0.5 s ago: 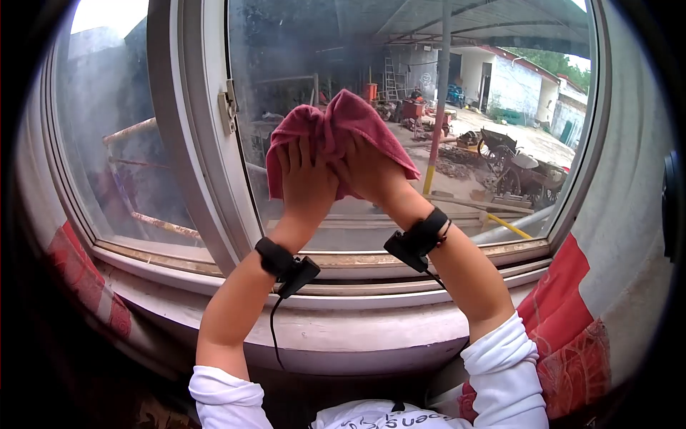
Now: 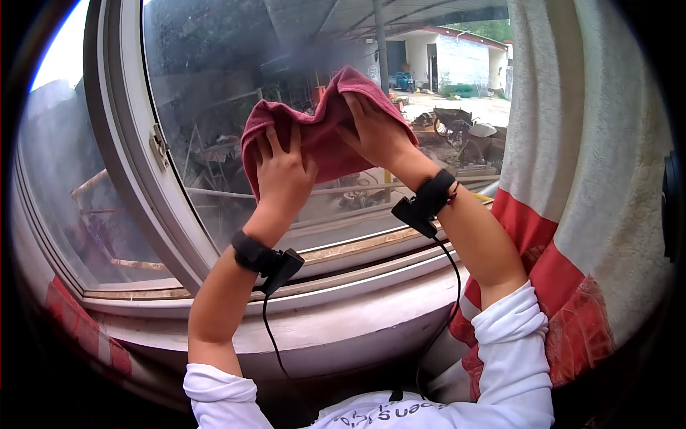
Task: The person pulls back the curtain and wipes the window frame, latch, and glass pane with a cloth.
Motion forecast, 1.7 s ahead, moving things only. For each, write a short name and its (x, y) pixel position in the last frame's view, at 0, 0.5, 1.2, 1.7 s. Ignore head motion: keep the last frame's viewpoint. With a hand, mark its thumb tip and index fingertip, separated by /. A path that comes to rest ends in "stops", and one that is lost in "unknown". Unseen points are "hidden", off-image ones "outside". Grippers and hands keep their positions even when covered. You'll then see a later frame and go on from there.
pink cloth: (325, 134) (466, 153) (452, 175) (221, 186)
left hand: (308, 160)/(298, 125) (463, 176)/(465, 151) (433, 196)/(436, 170) (213, 202)/(186, 160)
right hand: (340, 129)/(346, 92) (466, 164)/(476, 140) (469, 176)/(478, 148) (263, 206)/(265, 151)

